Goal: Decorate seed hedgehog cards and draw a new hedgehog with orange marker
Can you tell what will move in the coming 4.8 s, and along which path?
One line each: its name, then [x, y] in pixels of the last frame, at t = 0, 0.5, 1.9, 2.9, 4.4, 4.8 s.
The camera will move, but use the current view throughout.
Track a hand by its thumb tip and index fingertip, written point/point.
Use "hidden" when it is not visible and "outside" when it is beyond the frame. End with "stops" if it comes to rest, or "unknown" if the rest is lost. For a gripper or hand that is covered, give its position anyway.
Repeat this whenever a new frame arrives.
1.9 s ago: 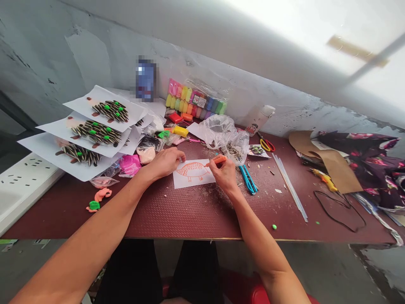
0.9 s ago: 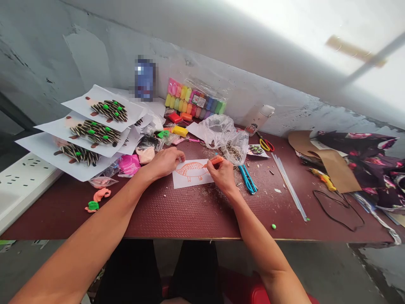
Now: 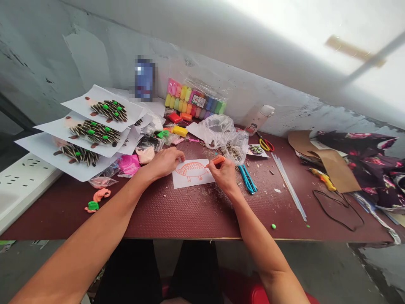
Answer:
orange marker: [216, 162] [216, 162] [217, 162] [217, 163] [202, 168] [202, 168]
right hand: [211, 161]/[211, 168] [210, 162]/[211, 168] [212, 162]/[213, 168] [212, 164]/[214, 170] [194, 167]/[193, 173] [194, 167]/[192, 174]

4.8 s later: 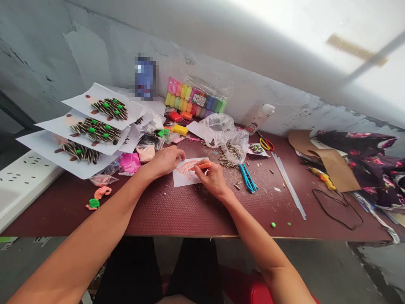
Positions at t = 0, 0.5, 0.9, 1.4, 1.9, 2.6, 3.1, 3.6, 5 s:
orange marker: [202, 166] [206, 165] [204, 166] [204, 166] [207, 164] [207, 164] [206, 165] [211, 162] [210, 163]
right hand: [195, 165]/[193, 173] [199, 163]/[199, 171] [197, 165]/[196, 171] [197, 165]/[197, 172] [201, 163]/[201, 170] [201, 163]/[201, 170] [200, 164]/[200, 172] [205, 162]/[206, 169] [205, 162]/[206, 169]

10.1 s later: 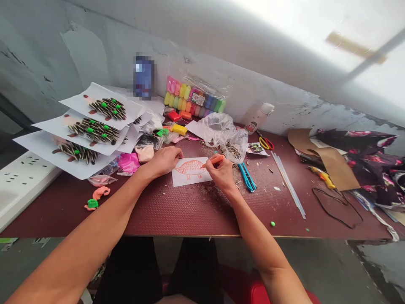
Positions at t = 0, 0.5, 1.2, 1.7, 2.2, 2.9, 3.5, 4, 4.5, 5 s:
orange marker: [214, 161] [213, 161] [201, 156] [203, 160] [201, 160] [201, 161] [200, 162] [200, 162] [200, 162] [203, 160]
right hand: [208, 161]/[209, 168] [205, 159]/[205, 166] [194, 155]/[195, 162] [195, 159]/[194, 166] [194, 160]/[192, 168] [194, 161]/[194, 169] [194, 162]/[195, 170] [194, 162]/[195, 170] [194, 162]/[194, 170] [196, 159]/[196, 166]

